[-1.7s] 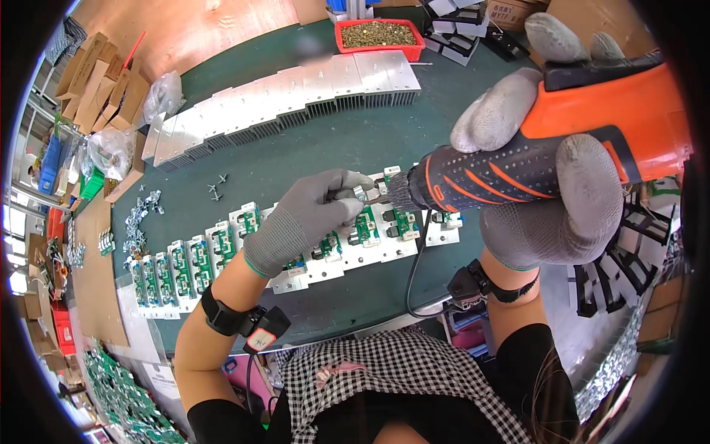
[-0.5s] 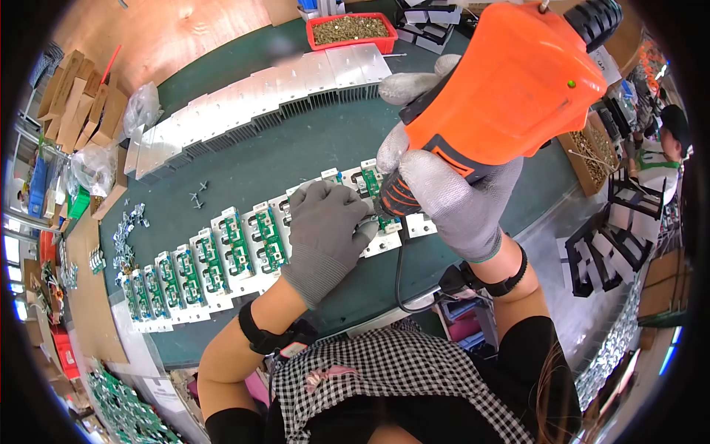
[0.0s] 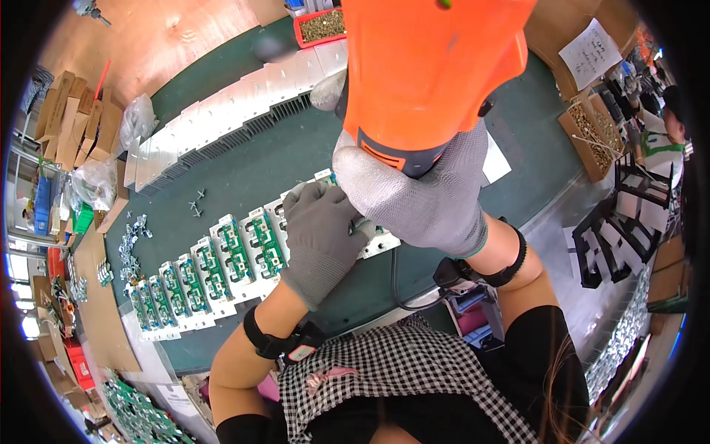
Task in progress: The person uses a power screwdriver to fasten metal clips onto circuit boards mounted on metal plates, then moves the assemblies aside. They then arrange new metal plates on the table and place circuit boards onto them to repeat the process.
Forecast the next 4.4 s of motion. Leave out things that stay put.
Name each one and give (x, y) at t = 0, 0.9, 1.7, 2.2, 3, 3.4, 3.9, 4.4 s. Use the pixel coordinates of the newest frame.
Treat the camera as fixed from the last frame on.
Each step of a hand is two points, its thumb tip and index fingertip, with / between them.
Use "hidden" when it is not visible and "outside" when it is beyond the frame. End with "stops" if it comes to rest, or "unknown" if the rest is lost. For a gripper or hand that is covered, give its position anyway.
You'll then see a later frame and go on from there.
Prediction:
orange power screwdriver: (416, 83) (646, 149) (610, 143) (615, 124) (583, 94) (528, 56) (506, 48) (465, 28)
left hand: (367, 223)/(359, 210) (191, 208)/(186, 197) (163, 211)/(161, 204) (247, 132)/(253, 127) (399, 178)/(405, 157) (403, 157)/(400, 134) (411, 168)/(403, 160) (408, 169)/(399, 150)

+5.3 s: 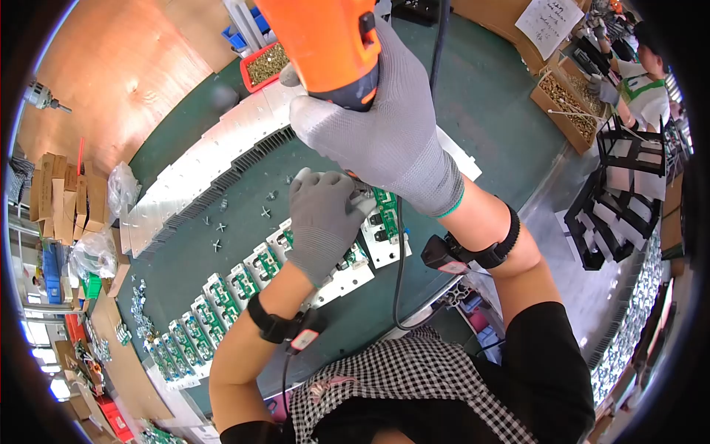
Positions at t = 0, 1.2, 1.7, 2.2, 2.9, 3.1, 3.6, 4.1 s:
orange power screwdriver: (331, 53) (391, 65) (396, 64) (372, 72) (390, 66) (388, 65) (372, 69) (371, 72)
left hand: (366, 198)/(355, 182) (369, 201)/(363, 186) (367, 200)/(363, 191) (369, 203)/(357, 194) (396, 212)/(383, 184) (395, 211)/(388, 187) (368, 200)/(356, 193) (366, 199)/(358, 190)
right hand: (305, 93)/(304, 48) (367, 54)/(357, 33) (347, 79)/(340, 57) (318, 109)/(320, 45) (327, 105)/(331, 44) (320, 103)/(324, 43) (310, 108)/(316, 48) (314, 115)/(315, 56)

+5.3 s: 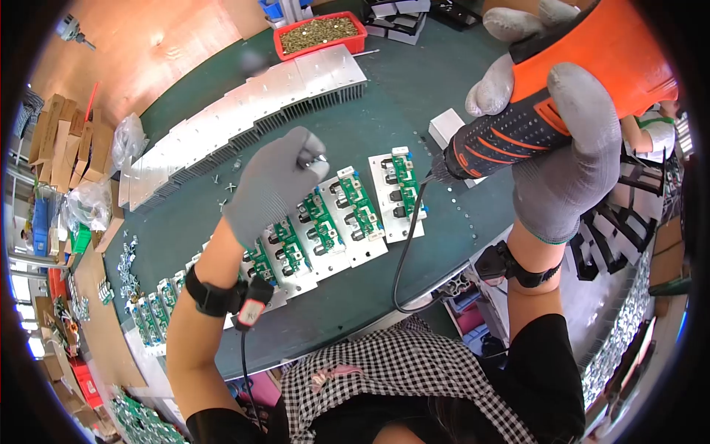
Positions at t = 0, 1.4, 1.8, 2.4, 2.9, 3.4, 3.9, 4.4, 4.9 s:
orange power screwdriver: (560, 94) (590, 158) (577, 152) (531, 113) (501, 90) (473, 85) (649, 114) (653, 127) (595, 86)
circuit board on metal plate: (449, 131) (449, 131) (449, 131) (449, 131) (449, 131) (449, 131) (449, 131) (469, 150) (435, 163)
left hand: (323, 169)/(319, 155) (384, 214)/(383, 198) (382, 216)/(378, 195) (394, 210)/(388, 194) (399, 208)/(390, 198) (400, 207)/(393, 196) (424, 180)/(412, 170) (465, 124)/(444, 127) (384, 133)/(387, 120)
right hand: (584, 107)/(547, 31) (615, 170)/(570, 29) (574, 156)/(536, 36) (469, 129)/(462, 55) (425, 110)/(444, 61) (415, 108)/(414, 66) (648, 101)/(653, 74) (657, 113)/(648, 87) (609, 68)/(580, 31)

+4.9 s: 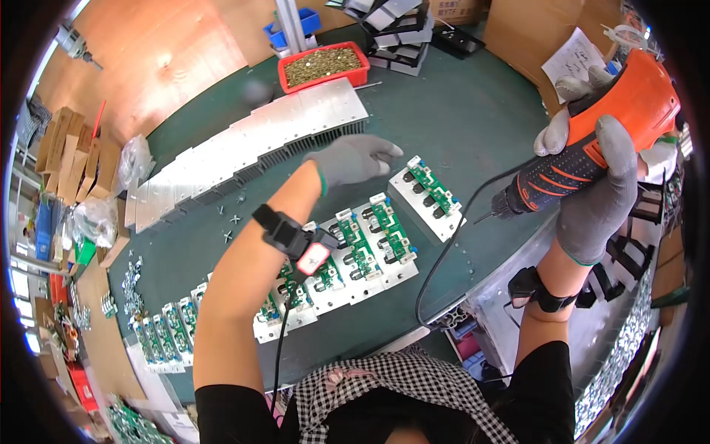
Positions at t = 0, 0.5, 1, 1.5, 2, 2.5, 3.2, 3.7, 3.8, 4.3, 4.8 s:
orange power screwdriver: (593, 139) (514, 114) (589, 119) (561, 107) (560, 107) (525, 95) (468, 66) stops
left hand: (385, 173)/(389, 158) (337, 177)/(340, 161) (406, 191)/(408, 171) (415, 188)/(415, 174) (407, 185)/(403, 172) (401, 190)/(404, 171) (414, 195)/(406, 188) (417, 193)/(410, 181) (418, 195)/(410, 181) (423, 199)/(417, 183) (414, 190)/(407, 174)
right hand: (610, 122)/(583, 76) (486, 128)/(489, 91) (621, 107)/(585, 48) (567, 128)/(549, 62) (571, 103)/(554, 51) (491, 84)/(500, 52) (430, 74)/(440, 30) (429, 86)/(435, 44) (430, 84)/(434, 45) (434, 82)/(434, 46) (437, 78)/(430, 47)

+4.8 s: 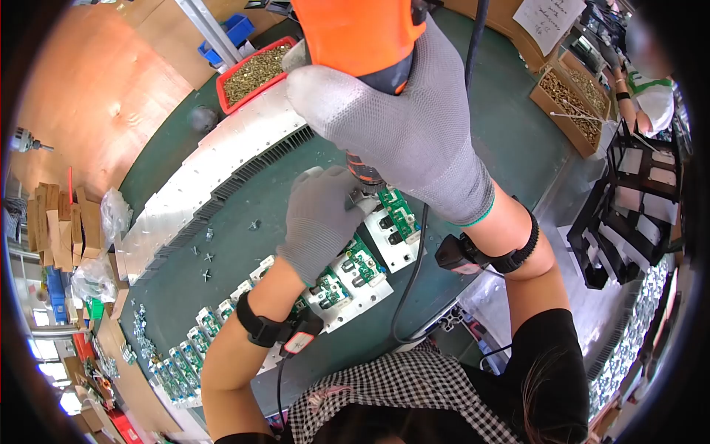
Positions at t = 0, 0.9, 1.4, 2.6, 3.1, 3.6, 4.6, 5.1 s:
orange power screwdriver: (361, 44) (455, 19) (600, 143) (513, 127) (450, 100) (376, 88) (572, 64) (600, 13)
circuit board on metal plate: (394, 225) (394, 225) (394, 225) (394, 225) (394, 225) (394, 225) (388, 226) (394, 209)
left hand: (369, 201)/(359, 182) (318, 205)/(318, 188) (303, 219)/(309, 205) (374, 242)/(368, 221) (385, 236)/(376, 223) (385, 238)/(380, 226) (371, 249)/(375, 224) (164, 381)/(155, 366)
right hand: (315, 85)/(305, 38) (333, 64)/outside (613, 210)/(586, 68) (452, 222)/(448, 83) (388, 206)/(392, 100) (370, 179)/(387, 81) unknown

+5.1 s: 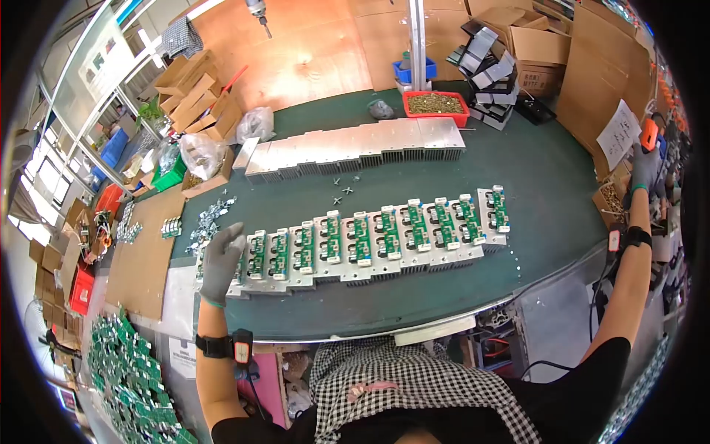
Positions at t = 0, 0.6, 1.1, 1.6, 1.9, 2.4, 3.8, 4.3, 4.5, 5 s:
orange power screwdriver: (648, 135) outside stops
circuit board on metal plate: (328, 242) (328, 242) (328, 242) (339, 235) (345, 232) (355, 181) (372, 190) stops
circuit board on metal plate: (302, 253) (302, 253) (302, 253) (315, 247) (322, 244) (335, 190) (354, 204) stops
circuit board on metal plate: (277, 259) (277, 259) (277, 259) (277, 259) (289, 244) (303, 181) hidden (315, 195) stops
circuit board on metal plate: (255, 260) (255, 260) (255, 260) (255, 260) (268, 244) (281, 180) (284, 188) stops
circuit board on metal plate: hidden (238, 266) (238, 266) (238, 266) (252, 255) (267, 195) (271, 201) stops
circuit board on metal plate: hidden hidden (222, 267) (222, 267) (235, 257) (251, 200) (254, 205) stops
circuit board on metal plate: (205, 260) (205, 260) (205, 260) (212, 271) (214, 252) (231, 197) (236, 206) stops
bare finned metal plate: (246, 153) (246, 153) (246, 153) (246, 153) (246, 153) (246, 153) (229, 133) (212, 252) (213, 260) (213, 260)
bare finned metal plate: (261, 159) (261, 159) (261, 159) (261, 159) (261, 159) (261, 159) (241, 144) (229, 262) stops
bare finned metal plate: (276, 155) (276, 155) (276, 155) (276, 155) (276, 155) (276, 155) (261, 146) (251, 263) stops
bare finned metal plate: (293, 152) (293, 152) (293, 152) (293, 152) (293, 152) (293, 152) (281, 137) (269, 248) (272, 249) (262, 228)
left hand: (241, 241)/(240, 227) (231, 229)/(234, 215) (177, 253)/(182, 249) (219, 307)/(202, 263) (227, 287)/(210, 248) (228, 195)/(226, 167) (238, 141)/(224, 143) (229, 265)/(212, 263) (205, 251)/(202, 253) (230, 195)/(233, 192)
right hand: (637, 139)/(649, 142) (359, 202)/(352, 173) (279, 209)/(281, 196) (266, 257)/(260, 213) (307, 275)/(291, 236) (312, 172)/(311, 140) (265, 154)/(283, 146) (261, 270)/(291, 241) (269, 267)/(293, 244) (308, 205)/(314, 201)

